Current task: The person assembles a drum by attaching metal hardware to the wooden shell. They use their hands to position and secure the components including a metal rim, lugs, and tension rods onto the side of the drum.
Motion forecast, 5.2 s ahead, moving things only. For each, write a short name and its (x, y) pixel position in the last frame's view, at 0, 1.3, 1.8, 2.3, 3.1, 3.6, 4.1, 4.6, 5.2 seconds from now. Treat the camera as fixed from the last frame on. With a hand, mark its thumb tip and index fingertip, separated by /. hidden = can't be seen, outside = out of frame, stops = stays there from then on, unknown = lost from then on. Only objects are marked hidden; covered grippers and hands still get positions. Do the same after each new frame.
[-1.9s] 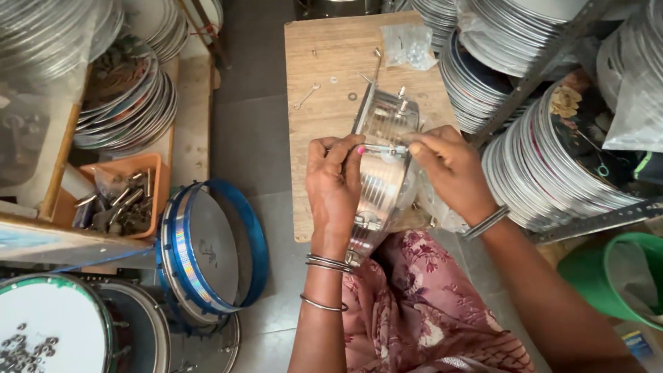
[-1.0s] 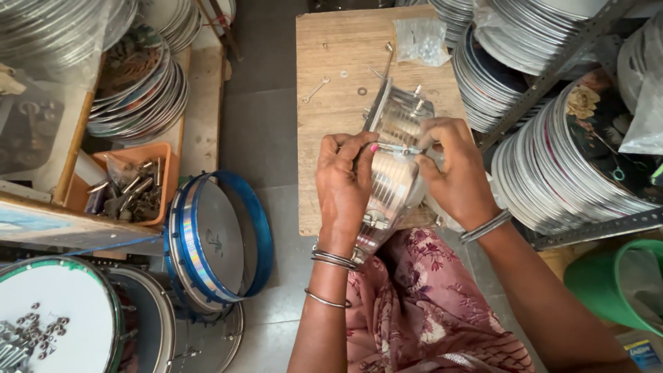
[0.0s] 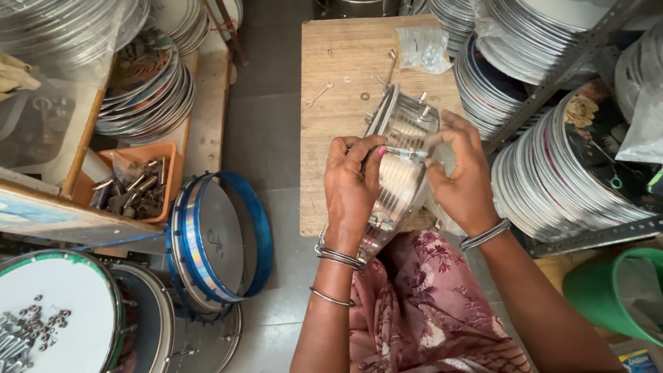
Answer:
hooked metal tension rod: (402, 151) (395, 154) (401, 155) (404, 152) (405, 155) (418, 158) (425, 163) (437, 165) (420, 145)
left hand: (383, 151)/(382, 138) (384, 153)/(363, 140) (388, 156)/(382, 135) (395, 155)/(364, 126) (393, 156)/(379, 140) (406, 159)/(390, 142) (417, 166)/(394, 145) (422, 163)/(409, 146) (400, 136)/(398, 121)
right hand: (432, 161)/(430, 142) (421, 166)/(420, 153) (423, 167)/(428, 151) (430, 168)/(433, 154) (433, 170)/(433, 157) (439, 176)/(444, 161) (447, 180)/(455, 167) (454, 184)/(462, 170) (458, 165)/(453, 153)

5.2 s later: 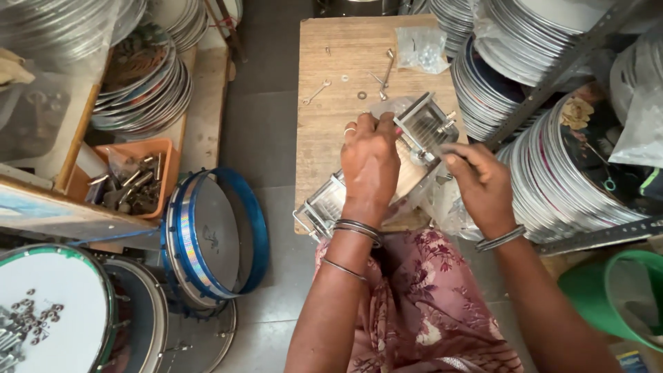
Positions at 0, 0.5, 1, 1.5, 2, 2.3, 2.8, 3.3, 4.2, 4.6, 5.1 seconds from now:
shiny metal drum with printed head: (383, 168) (387, 161) (376, 156) (376, 157) (374, 158) (374, 159) (374, 158) (371, 159) (366, 157) (365, 157) (361, 178)
hooked metal tension rod: (411, 140) (403, 129) (379, 121) (377, 122) (377, 121) (379, 124) (375, 121) (375, 122) (383, 118) (383, 117) (380, 152)
left hand: (392, 130)/(390, 114) (386, 121)/(383, 105) (362, 121)/(356, 102) (362, 125)/(348, 110) (365, 127)/(349, 112) (366, 128)/(353, 110) (361, 123)/(350, 106) (362, 123)/(347, 105) (376, 120)/(361, 115) (375, 123)/(362, 121) (367, 145)/(358, 137)
right hand: (448, 160)/(444, 148) (423, 150)/(430, 141) (403, 135)/(408, 129) (400, 132)/(406, 128) (402, 135)/(407, 129) (404, 127)/(408, 126) (401, 122)/(405, 127) (400, 129)/(405, 123) (391, 121)/(384, 111) (390, 117)/(382, 107) (387, 137)/(373, 127)

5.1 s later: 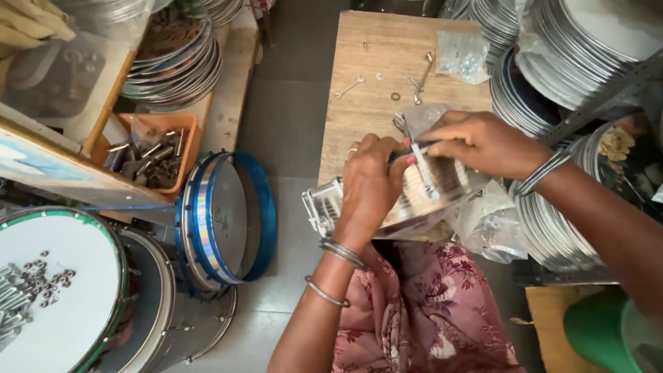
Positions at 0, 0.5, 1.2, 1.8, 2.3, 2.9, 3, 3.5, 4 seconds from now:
shiny metal drum with printed head: (399, 192) (402, 201) (401, 201) (410, 181) (422, 165) (433, 159) (432, 158) (430, 162) (426, 163)
hooked metal tension rod: (423, 168) (421, 192) (419, 190) (434, 154) (435, 125) (445, 116) (443, 114) (439, 115) (433, 116)
left hand: (410, 160)/(403, 151) (407, 180)/(403, 173) (413, 164)/(405, 161) (415, 147)/(418, 124) (417, 124)/(414, 105) (430, 117)/(423, 98) (427, 116)/(421, 98) (423, 118)/(416, 99) (417, 117)/(408, 100)
right hand: (431, 153)/(416, 141) (430, 185)/(428, 169) (427, 183)/(425, 167) (454, 126)/(451, 112) (458, 142)/(461, 128) (461, 127)/(470, 121) (459, 126)/(467, 119) (464, 120)/(465, 119) (457, 122)/(461, 121)

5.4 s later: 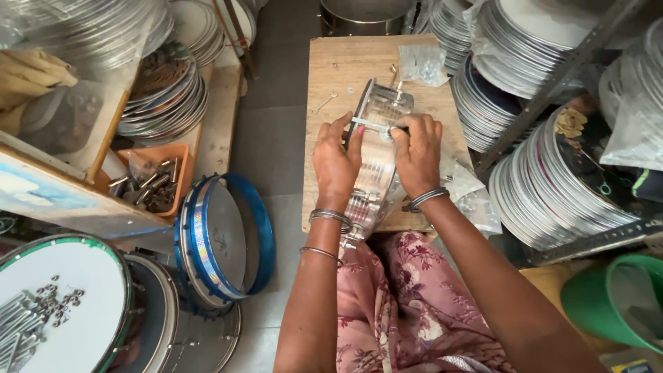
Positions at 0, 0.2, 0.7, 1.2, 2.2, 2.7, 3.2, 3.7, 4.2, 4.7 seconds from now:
shiny metal drum with printed head: (373, 161) (369, 162) (365, 171) (381, 168) (369, 170) (362, 161) (364, 152) (363, 147) (361, 148) (356, 159)
hooked metal tension rod: (372, 125) (368, 129) (354, 161) (408, 187) (355, 207) (337, 189) hidden hidden hidden (329, 189)
left hand: (359, 129)/(350, 113) (355, 132)/(346, 116) (340, 166)/(331, 150) (388, 199)/(379, 183) (347, 146)/(342, 135) (332, 123)/(322, 115) (327, 120)/(321, 111) (330, 117)/(324, 109) (330, 118)/(325, 110) (335, 123)/(329, 116)
right hand: (393, 129)/(399, 125) (389, 134)/(393, 129) (389, 124)/(393, 112) (432, 132)/(431, 126) (441, 153)/(433, 147) (472, 224)/(469, 217) (452, 187)/(449, 183) (435, 184)/(436, 177) (428, 183)/(432, 183) (473, 162)/(473, 162)

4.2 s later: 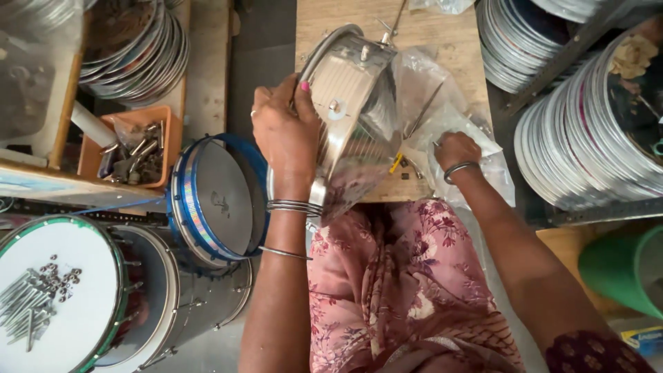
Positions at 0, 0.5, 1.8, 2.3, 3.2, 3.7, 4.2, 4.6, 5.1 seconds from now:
shiny metal drum with printed head: (344, 122) (340, 133) (333, 148) (332, 147) (333, 151) (337, 150) (337, 155) (329, 159) (342, 159)
hooked metal tension rod: hidden (309, 171) (317, 185) (323, 181) (319, 186) (314, 185) (316, 192) (309, 197) (320, 195)
hooked metal tension rod: hidden (472, 134) (355, 131) (333, 125) (347, 129) (338, 126) (333, 129) (338, 136) (349, 143)
left hand: (303, 85)/(296, 74) (311, 91)/(305, 80) (311, 106)/(308, 94) (315, 102)/(311, 90) (313, 107)/(301, 87) (309, 126)/(312, 93) (310, 112)/(310, 101) (322, 130)/(318, 106) (347, 137)/(343, 125)
right hand: (439, 145)/(443, 144) (492, 123)/(493, 122) (367, 124)/(358, 116) (340, 108)/(334, 98) (368, 147)/(372, 130) (358, 142)/(364, 126) (352, 144)/(355, 130) (351, 146)/(355, 129) (365, 160)/(365, 134)

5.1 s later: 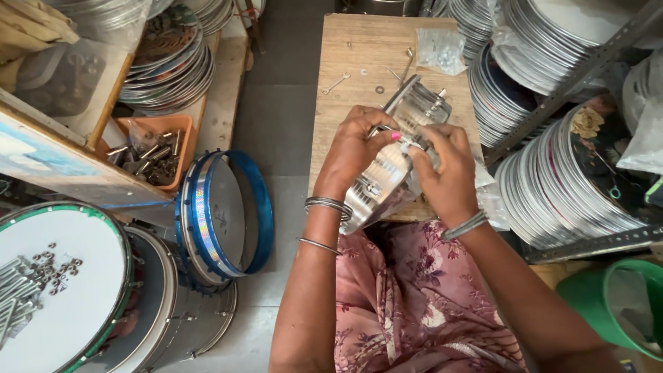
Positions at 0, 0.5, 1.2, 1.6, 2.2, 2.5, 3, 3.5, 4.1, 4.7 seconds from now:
hooked metal tension rod: (402, 141) (407, 142) (403, 132) (404, 135) (405, 135) (404, 137) (404, 135) (404, 137) (395, 125) (402, 128)
left hand: (399, 137)/(397, 127) (402, 130)/(393, 121) (396, 124)/(387, 116) (397, 126)/(389, 118) (399, 126)/(390, 120) (399, 127)/(391, 120) (398, 125)/(389, 119) (397, 127)/(391, 121) (392, 127)/(370, 90) (392, 119)/(392, 104)
right hand: (416, 154)/(418, 133) (412, 155)/(421, 137) (435, 162)/(416, 133) (414, 144)/(418, 134) (417, 149)/(422, 135) (419, 152)/(421, 137) (419, 148)/(421, 138) (411, 149)/(413, 132) (413, 142)/(417, 135) (411, 144)/(427, 125)

